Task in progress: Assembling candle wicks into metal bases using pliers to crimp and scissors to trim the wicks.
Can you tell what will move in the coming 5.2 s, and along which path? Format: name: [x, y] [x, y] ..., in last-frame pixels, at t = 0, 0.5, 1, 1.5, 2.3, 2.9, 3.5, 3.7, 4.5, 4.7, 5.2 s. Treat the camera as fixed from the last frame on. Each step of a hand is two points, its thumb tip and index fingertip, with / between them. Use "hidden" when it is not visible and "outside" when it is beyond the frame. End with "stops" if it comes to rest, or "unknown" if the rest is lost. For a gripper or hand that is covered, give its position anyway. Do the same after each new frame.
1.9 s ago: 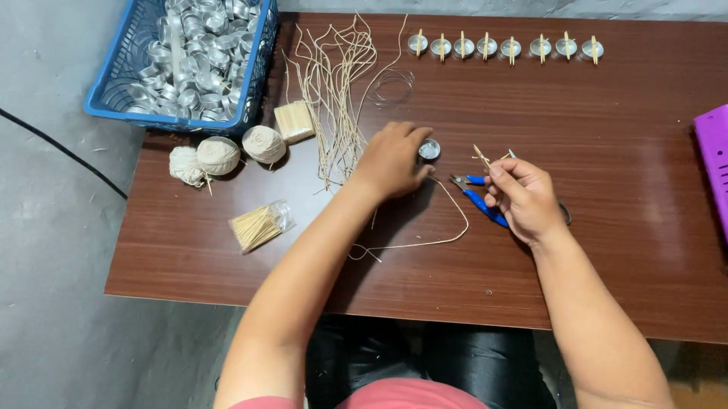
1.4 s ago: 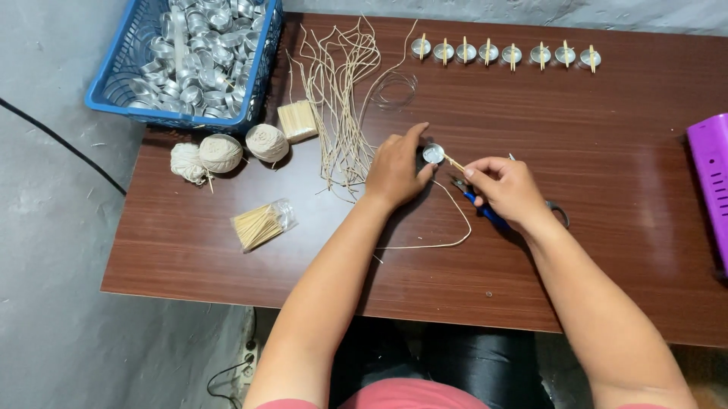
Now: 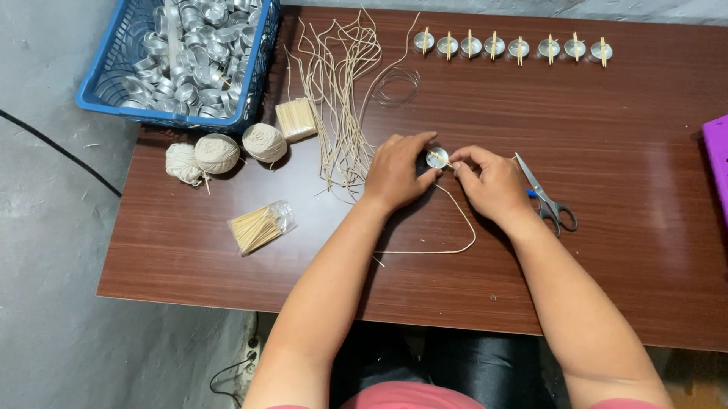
small metal tealight cup: [437, 158] [439, 159] [440, 159] [440, 160] [439, 160] [439, 161] [440, 162] [438, 163] [641, 60] [637, 58] [630, 54]
toothpick pair holding a short wick: [445, 162] [446, 163] [447, 162] [447, 161] [444, 161] [445, 162] [445, 162] [442, 164] [646, 58] [640, 58] [634, 56]
left hand: [437, 174]/[434, 135] [437, 173]/[436, 153] [437, 173]/[436, 156] [437, 174]/[437, 153] [435, 175]/[435, 138] [435, 176]/[436, 142] [420, 176]/[426, 144] stops
right hand: [460, 168]/[453, 160] [457, 167]/[448, 160] [454, 168]/[451, 160] [454, 166]/[452, 158] [452, 170]/[449, 160] [450, 173]/[449, 160] [444, 180]/[443, 145] [440, 177]/[439, 146] [630, 63]/[659, 46] [626, 62]/[653, 48] [616, 63]/[652, 46]

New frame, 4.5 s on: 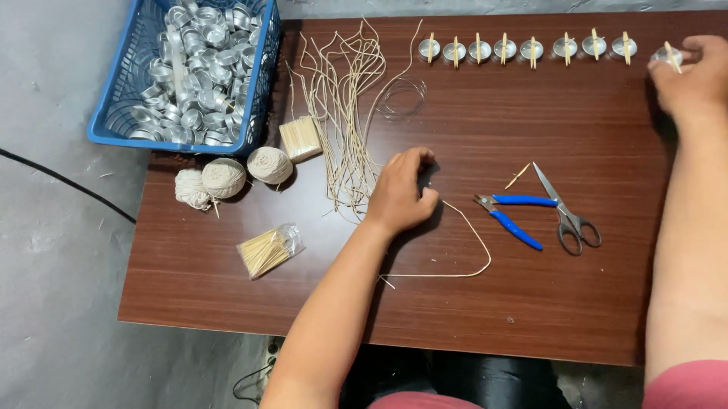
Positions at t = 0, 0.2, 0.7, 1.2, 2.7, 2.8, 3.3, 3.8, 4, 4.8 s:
small metal tealight cup: [667, 59] [661, 57] [654, 52] [652, 52] [660, 58] stops
toothpick pair holding a short wick: [672, 57] [665, 57] [658, 54] [655, 55] [664, 61] stops
long cream wick string: [469, 275] [469, 275] [469, 275] [469, 275] [469, 275] [462, 278] [431, 290] [483, 198] [508, 186] [501, 227]
left hand: [423, 190]/[429, 160] [424, 192]/[430, 161] [424, 194]/[431, 164] [425, 194]/[432, 164] [403, 169]/[417, 164] [407, 173]/[418, 168] [474, 198]/[482, 185] [465, 198]/[465, 210] [456, 194]/[456, 207] [422, 170]/[403, 188]
right hand: [654, 61]/[687, 41] [650, 59]/[680, 43] [639, 59]/[679, 40] [641, 59]/[675, 44] [458, 223]/[457, 204] [446, 215]/[446, 201] [477, 191]/[478, 188] [531, 166]/[531, 170] [603, 146]/[604, 152] [619, 148]/[623, 152]

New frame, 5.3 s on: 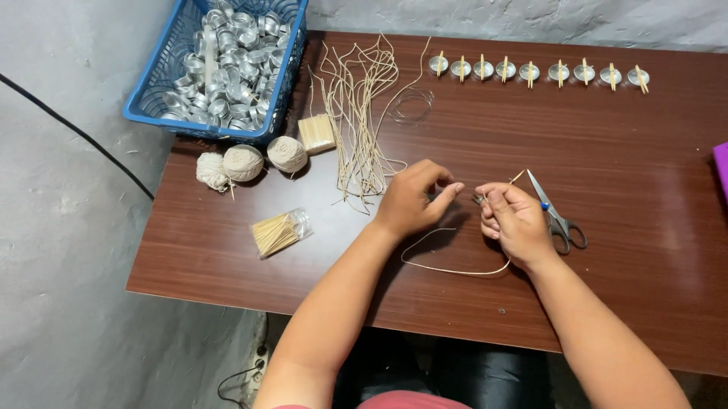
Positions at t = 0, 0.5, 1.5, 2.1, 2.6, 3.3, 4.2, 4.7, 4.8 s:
long cream wick string: [461, 273] [444, 275] [441, 277] [438, 277] [449, 274] [440, 276] [425, 295] [430, 281] [442, 281]
small metal tealight cup: hidden hidden hidden [407, 161] [453, 201] [454, 209] stops
left hand: [457, 186]/[451, 182] [407, 123]/[402, 124] [246, 119]/[239, 110] [401, 151]/[419, 151] [451, 212]/[452, 199] [459, 212]/[460, 201] [470, 224]/[471, 220] [384, 200]/[385, 181] [330, 219]/[323, 182]
right hand: [493, 191]/[478, 189] [463, 210]/[457, 193] [459, 213]/[453, 195] [461, 208]/[457, 193] [491, 195]/[492, 180] [495, 192]/[487, 184] [472, 215]/[467, 209] [500, 196]/[497, 194] [499, 195]/[497, 189]

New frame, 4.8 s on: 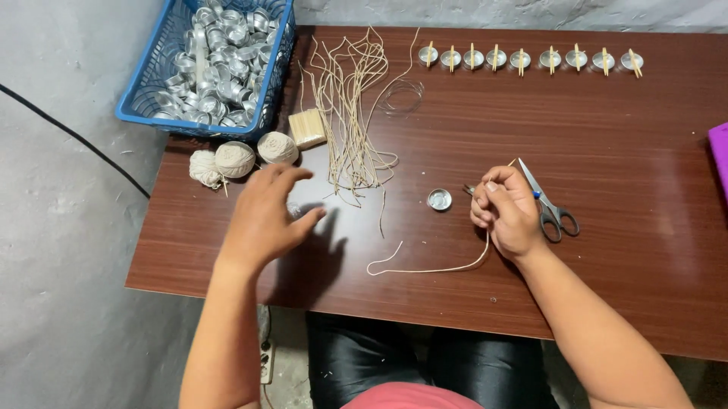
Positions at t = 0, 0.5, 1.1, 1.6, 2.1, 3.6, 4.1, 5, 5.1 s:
open clear bag of toothpicks: [275, 223] [289, 220] [399, 222] [432, 210] [429, 215] [396, 190] [279, 200] stops
pair of wooden toothpicks: hidden hidden hidden hidden hidden [506, 181] [487, 186] [466, 203] [465, 201]
left hand: [317, 211]/[310, 174] [292, 233]/[283, 212] [389, 229]/[392, 211] [428, 221]/[427, 198] [427, 226]/[422, 202] [394, 203]/[382, 180] [281, 209]/[271, 193] [459, 212]/[462, 211] [459, 211]/[465, 209]
right hand: [488, 183]/[487, 177] [455, 205]/[455, 175] [444, 223]/[443, 219] [445, 214]/[444, 204] [444, 217]/[442, 213] [539, 175]/[523, 183] [520, 178]/[507, 188] [478, 194]/[476, 197] [475, 192]/[475, 191]

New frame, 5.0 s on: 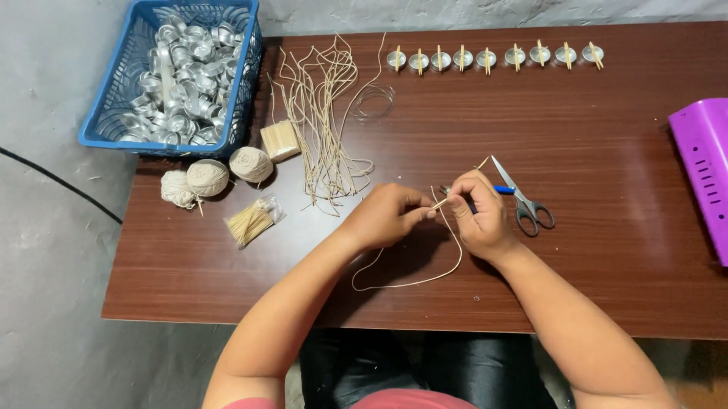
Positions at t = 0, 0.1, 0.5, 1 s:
pair of wooden toothpicks: [440, 203] [440, 202] [429, 206] [416, 191]
left hand: [434, 213]/[438, 211] [435, 212]/[440, 209] [429, 217]/[437, 214] [418, 202]/[424, 202]
right hand: [451, 194]/[450, 197] [448, 192]/[449, 191] [429, 204]/[430, 206] [443, 186]/[439, 187]

